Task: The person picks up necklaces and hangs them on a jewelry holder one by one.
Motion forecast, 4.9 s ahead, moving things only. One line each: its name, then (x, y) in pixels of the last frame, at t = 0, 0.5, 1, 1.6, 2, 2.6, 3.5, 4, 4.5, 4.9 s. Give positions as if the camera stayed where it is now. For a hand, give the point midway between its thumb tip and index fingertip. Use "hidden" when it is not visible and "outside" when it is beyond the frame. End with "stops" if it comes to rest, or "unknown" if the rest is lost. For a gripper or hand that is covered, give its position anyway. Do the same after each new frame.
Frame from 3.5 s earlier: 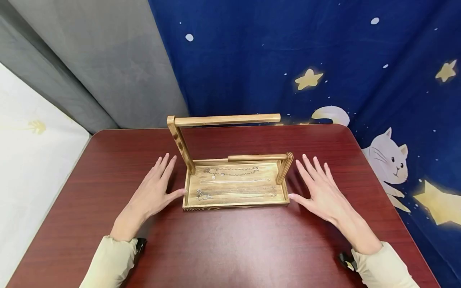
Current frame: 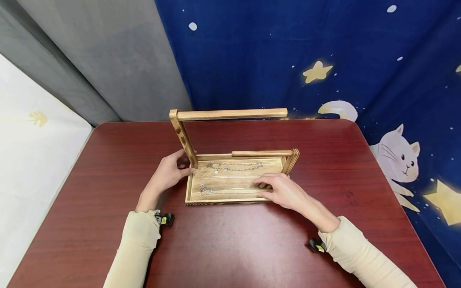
right hand: (251, 190) (246, 190) (242, 192) (239, 191) (238, 191) (238, 192) (239, 193) (239, 190) (241, 187) (241, 186)

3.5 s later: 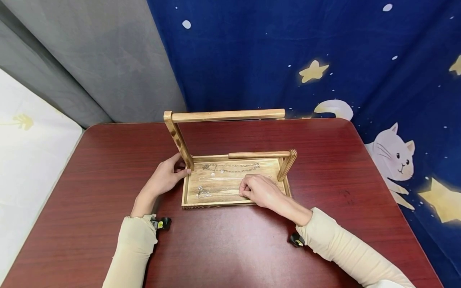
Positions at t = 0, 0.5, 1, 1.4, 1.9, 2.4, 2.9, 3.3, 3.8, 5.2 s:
thin silver necklace with elongated pendant: (230, 192) (231, 191) (232, 190) (234, 190) (236, 189) (237, 186) (238, 185) (239, 185) (240, 185) (261, 179)
right hand: (236, 194) (236, 192) (238, 189) (238, 188) (238, 186) (237, 181) (237, 183) (237, 183) (239, 182) (262, 174)

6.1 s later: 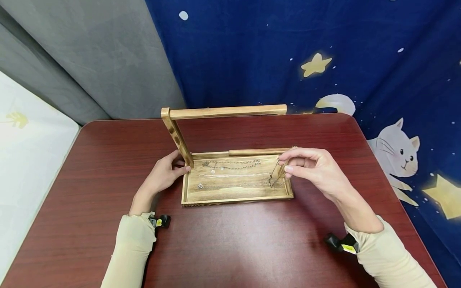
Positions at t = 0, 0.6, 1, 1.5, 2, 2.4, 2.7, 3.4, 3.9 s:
thin silver necklace with elongated pendant: (276, 170) (288, 165) (296, 162) (302, 155) (307, 149) (309, 146) (306, 142) (300, 130) (288, 121)
right hand: (279, 164) (290, 160) (298, 156) (307, 147) (315, 139) (316, 132) (314, 129) (306, 117) (295, 103)

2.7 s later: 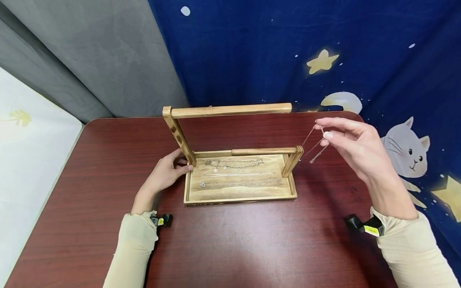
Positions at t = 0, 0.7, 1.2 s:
thin silver necklace with elongated pendant: (311, 142) (305, 129) (293, 120)
right hand: (319, 128) (312, 116) (300, 102)

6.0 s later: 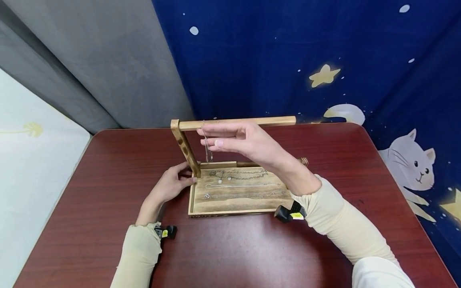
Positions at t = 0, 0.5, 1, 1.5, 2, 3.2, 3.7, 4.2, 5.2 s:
right hand: (203, 136) (204, 144) (207, 145) (214, 146) (222, 146) (253, 152) (259, 160) (258, 172) (256, 183)

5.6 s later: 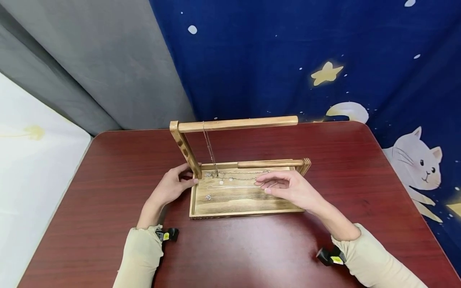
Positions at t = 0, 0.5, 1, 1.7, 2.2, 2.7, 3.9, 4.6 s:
right hand: (257, 186) (253, 191) (251, 192) (250, 193) (249, 194) (247, 195) (246, 200) (246, 201)

